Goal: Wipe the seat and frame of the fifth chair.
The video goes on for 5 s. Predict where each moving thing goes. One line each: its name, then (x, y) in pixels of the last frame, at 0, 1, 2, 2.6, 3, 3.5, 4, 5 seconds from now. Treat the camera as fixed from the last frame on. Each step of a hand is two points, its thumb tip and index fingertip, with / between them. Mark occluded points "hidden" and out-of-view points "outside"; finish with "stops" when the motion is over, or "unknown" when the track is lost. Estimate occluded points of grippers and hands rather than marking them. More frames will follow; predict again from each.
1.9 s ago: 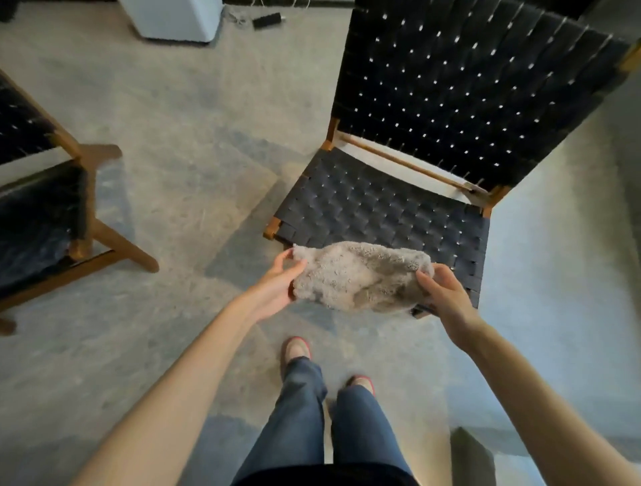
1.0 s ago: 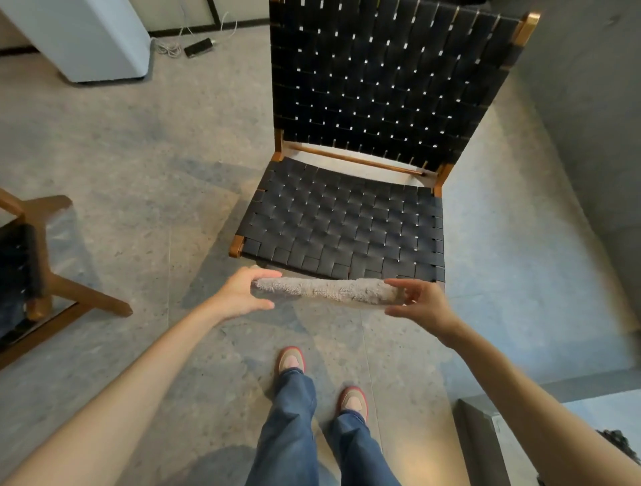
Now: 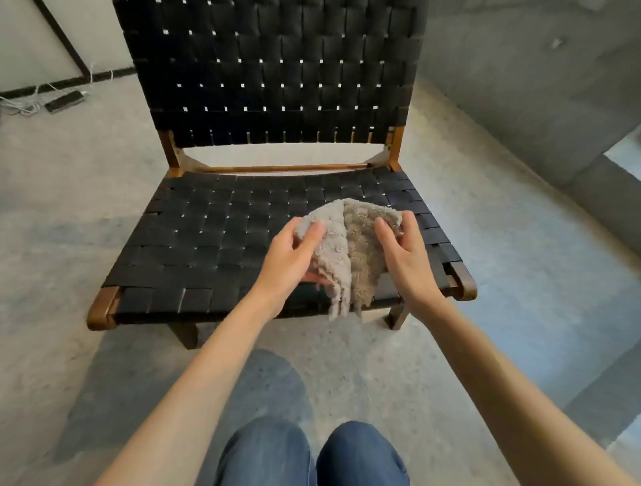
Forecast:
gray textured rag: (349, 246) (455, 279) (474, 305) (413, 345) (382, 343) (358, 301) (353, 299) (322, 296)
left hand: (322, 222)/(327, 224) (406, 295)/(413, 269) (399, 302)/(411, 274) (415, 341)/(393, 308) (383, 329)/(382, 322) (326, 286)/(325, 282) (345, 311)/(338, 285) (315, 314)/(307, 286)
right hand: (376, 218)/(375, 221) (434, 298)/(442, 280) (454, 310)/(471, 290) (425, 323)/(422, 326) (394, 318)/(391, 323) (394, 289)/(398, 284) (357, 311)/(358, 280) (342, 310)/(335, 283)

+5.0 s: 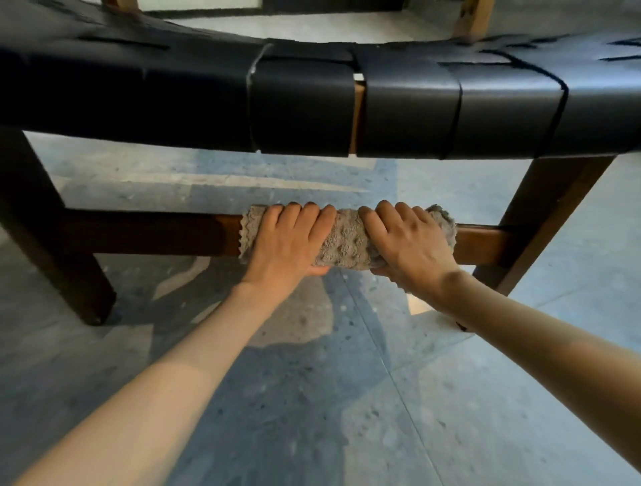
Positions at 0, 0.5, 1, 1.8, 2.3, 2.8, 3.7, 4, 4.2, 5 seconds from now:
gray textured rag: (347, 238) (185, 233) (137, 230) (86, 247) outside (12, 160) (91, 288) (74, 287) (91, 297) (318, 312)
left hand: (330, 275)/(321, 206) (164, 260)/(142, 202) (117, 258)/(91, 205) (22, 233)/(25, 224) outside outside (55, 289)/(47, 269) (60, 285)/(73, 271) (70, 304)/(79, 299) (317, 279)/(315, 255)
right hand: (382, 273)/(374, 215) (216, 253)/(196, 204) (159, 256)/(145, 198) (115, 199)/(121, 201) outside outside/(1, 171) (79, 299)/(101, 258) (52, 289)/(78, 264) (77, 310)/(102, 272) (334, 306)/(333, 266)

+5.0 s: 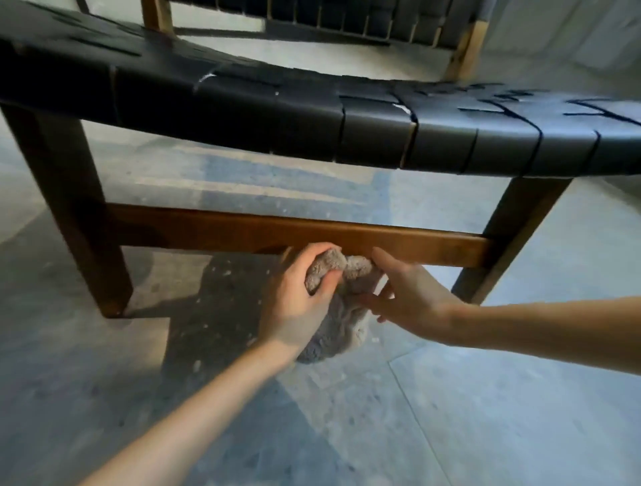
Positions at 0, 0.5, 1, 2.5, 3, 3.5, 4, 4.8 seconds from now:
gray textured rag: (339, 299) (541, 251) (537, 209) (476, 289) (464, 297) (466, 300) (496, 326) outside
left hand: (339, 270)/(337, 250) (531, 214)/(519, 206) (543, 196)/(518, 158) (476, 297)/(460, 272) (463, 303)/(463, 282) (465, 303)/(467, 293) (494, 302)/(491, 291) outside
right hand: (352, 294)/(350, 261) (572, 237)/(578, 232) (575, 178)/(577, 160) (493, 286)/(503, 256) (479, 297)/(474, 272) (482, 298)/(478, 274) (519, 305)/(520, 302) outside

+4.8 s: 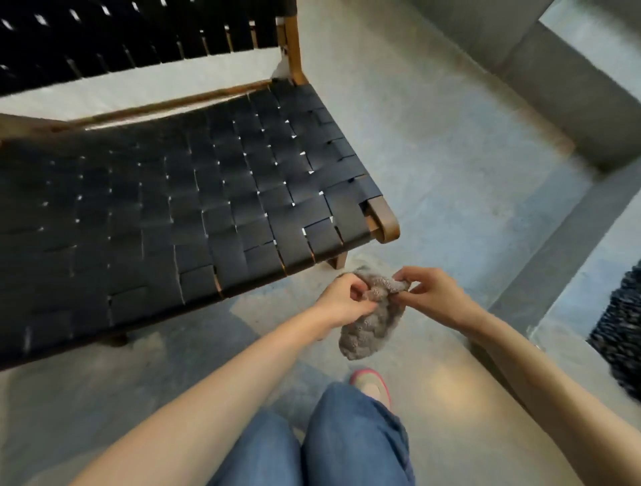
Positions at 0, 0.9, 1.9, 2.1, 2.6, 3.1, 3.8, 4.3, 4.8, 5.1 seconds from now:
gray textured rag: (373, 311) hidden outside outside outside outside outside outside outside outside

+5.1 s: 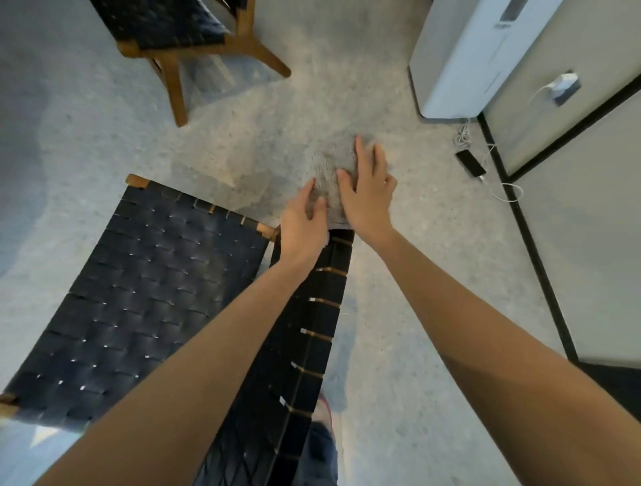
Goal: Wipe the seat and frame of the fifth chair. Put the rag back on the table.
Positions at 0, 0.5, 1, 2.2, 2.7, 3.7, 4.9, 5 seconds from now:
gray textured rag: (330, 190) (334, 200) (306, 256) outside outside outside outside outside
left hand: (322, 197)/(311, 177) (330, 216)/(319, 193) (283, 250)/(269, 217) unknown
right hand: (342, 168)/(361, 138) (343, 159)/(354, 164) (318, 213)/(315, 214) outside outside outside outside outside

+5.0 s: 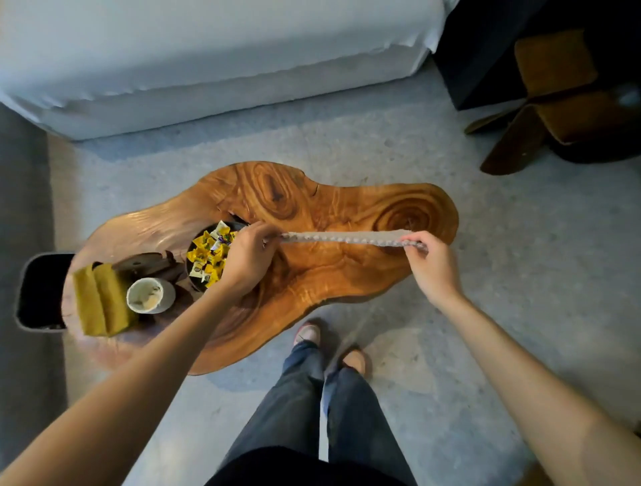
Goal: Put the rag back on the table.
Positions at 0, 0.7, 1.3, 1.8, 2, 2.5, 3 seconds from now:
gray textured rag: (343, 238) (349, 260) (344, 261) (338, 262) (322, 266) (316, 267) (321, 272)
left hand: (276, 238)/(282, 235) (310, 269)/(311, 268) (298, 256)/(288, 245) (311, 275)/(307, 258) (294, 277)/(290, 263) (290, 277)/(285, 265) (316, 286)/(307, 257)
right hand: (409, 244)/(401, 241) (394, 260)/(389, 259) (378, 242)/(389, 235) (360, 247)/(366, 241) (325, 257)/(329, 249) (314, 265)/(307, 254) (333, 277)/(328, 250)

